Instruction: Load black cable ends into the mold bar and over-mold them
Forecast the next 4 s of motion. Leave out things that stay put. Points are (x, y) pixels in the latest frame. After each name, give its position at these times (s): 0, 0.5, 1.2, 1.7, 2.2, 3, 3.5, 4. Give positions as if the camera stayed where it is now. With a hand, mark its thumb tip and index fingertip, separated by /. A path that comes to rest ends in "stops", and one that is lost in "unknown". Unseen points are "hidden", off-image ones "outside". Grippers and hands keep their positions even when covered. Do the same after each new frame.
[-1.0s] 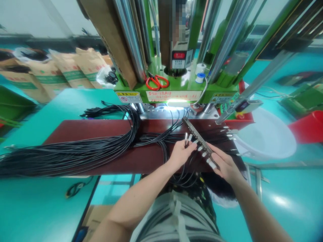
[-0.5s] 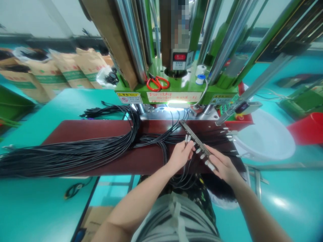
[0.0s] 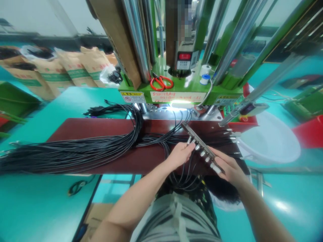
metal mold bar: (200, 143) (199, 145) (198, 146) (198, 148) (210, 137) (185, 125) stops
small bunch of black cables: (184, 178) (183, 179) (183, 179) (182, 181) (189, 167) (176, 148) (177, 145) (181, 147)
left hand: (197, 142)/(187, 154) (188, 136)/(185, 150) (190, 141)/(182, 154) (190, 143)/(181, 155) (190, 144)/(192, 143) (169, 118)/(170, 119) (168, 119)/(169, 122) (168, 119)/(169, 122)
right hand: (213, 156)/(207, 147) (212, 159)/(204, 148) (214, 158)/(205, 150) (212, 161)/(205, 151) (225, 147)/(219, 142) (197, 124)/(194, 124) (196, 122)/(194, 124) (197, 121)/(195, 124)

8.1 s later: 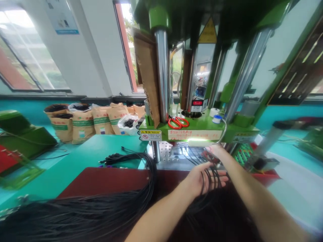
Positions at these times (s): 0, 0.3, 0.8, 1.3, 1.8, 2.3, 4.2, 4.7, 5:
metal mold bar: (197, 182) (197, 182) (197, 182) (197, 182) (197, 182) (206, 187) hidden (191, 148) hidden
metal mold bar: (194, 149) (192, 150) (186, 153) (196, 166) (197, 170) stops
small bunch of black cables: (207, 215) (207, 215) (207, 215) (207, 215) (207, 215) (200, 210) hidden (192, 176) (192, 175)
small bunch of black cables: (210, 180) (208, 196) outside (112, 158) (139, 159) hidden hidden hidden hidden
left hand: (209, 163)/(217, 167) (208, 177)/(210, 185) (219, 234)/outside (109, 150)/(112, 153) (132, 151)/(134, 165) outside/(220, 241) unknown
right hand: (206, 135)/(204, 137) (209, 143)/(210, 146) (209, 150)/(207, 152) (214, 164)/(213, 161) (220, 170)/(214, 168) (225, 184)/(219, 183) unknown

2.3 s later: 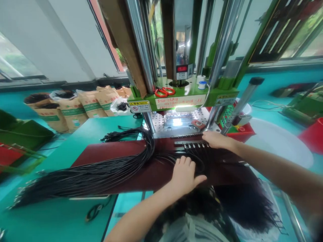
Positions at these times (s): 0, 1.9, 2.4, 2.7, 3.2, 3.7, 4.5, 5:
metal mold bar: (192, 142) hidden (181, 116) hidden hidden hidden hidden hidden
small bunch of black cables: (189, 161) hidden (185, 142) (184, 141) (184, 139) (185, 139) (184, 142) (185, 139)

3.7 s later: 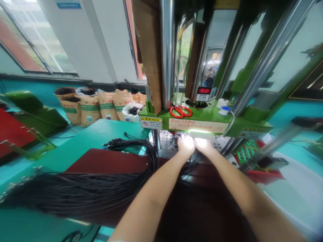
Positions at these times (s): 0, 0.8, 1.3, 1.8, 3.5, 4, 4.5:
left hand: (191, 139)/(190, 138) (190, 139)/(189, 137) (191, 139)/(191, 136) (189, 141)/(187, 133) (196, 185)/(197, 181) (196, 186)/(198, 184) (195, 186)/(197, 184)
right hand: (194, 137)/(193, 135) (192, 136)/(192, 137) (192, 141)/(191, 139) (196, 141)/(196, 141) (189, 131)/(188, 130) (201, 140)/(201, 139) (200, 140)/(200, 138)

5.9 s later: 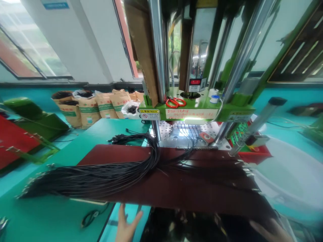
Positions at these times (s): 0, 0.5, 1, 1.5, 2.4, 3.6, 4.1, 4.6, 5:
small bunch of black cables: hidden hidden hidden hidden (208, 173) (200, 174) (212, 182) (226, 187) (236, 226)
left hand: (139, 208)/(129, 200) (144, 202)/(138, 195) (146, 201)/(139, 192) (145, 204)/(138, 194) (170, 237)/(175, 216) (209, 180)/(201, 183) (216, 182)/(209, 195) (240, 184)/(234, 194) (264, 230)/(256, 233)
right hand: (249, 216)/(244, 200) (242, 209)/(243, 191) (242, 210)/(241, 203) (243, 211)/(245, 210) (247, 215)/(247, 206) (248, 206)/(238, 195) (262, 179)/(251, 165) (268, 185)/(251, 162) (243, 204)/(229, 196)

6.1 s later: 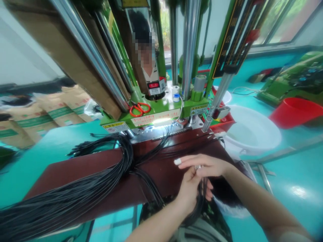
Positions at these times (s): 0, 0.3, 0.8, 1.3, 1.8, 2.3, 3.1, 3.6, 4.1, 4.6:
metal mold bar: hidden (179, 133) (181, 138) (189, 147) (189, 145) (187, 146) (185, 148) (183, 149) (184, 151) (181, 154)
small bunch of black cables: (199, 198) (182, 191) (178, 190) (184, 191) (183, 194) (184, 193) (182, 195) (184, 197) (184, 193) (182, 195)
left hand: (202, 168)/(206, 173) (185, 159)/(183, 162) (176, 160)/(175, 164) (198, 164)/(192, 166) (196, 164)/(191, 167) (188, 160)/(184, 163) (183, 157)/(181, 161) (188, 160)/(183, 164) (179, 155)/(177, 161) (178, 155)/(177, 161)
right hand: (195, 174)/(179, 169) (183, 137)/(179, 134) (189, 141)/(189, 142) (199, 155)/(195, 159) (198, 158)/(193, 153) (198, 158)/(194, 151) (196, 160)/(193, 154) (195, 161)/(191, 154) (195, 160)/(192, 155) (193, 165)/(189, 157)

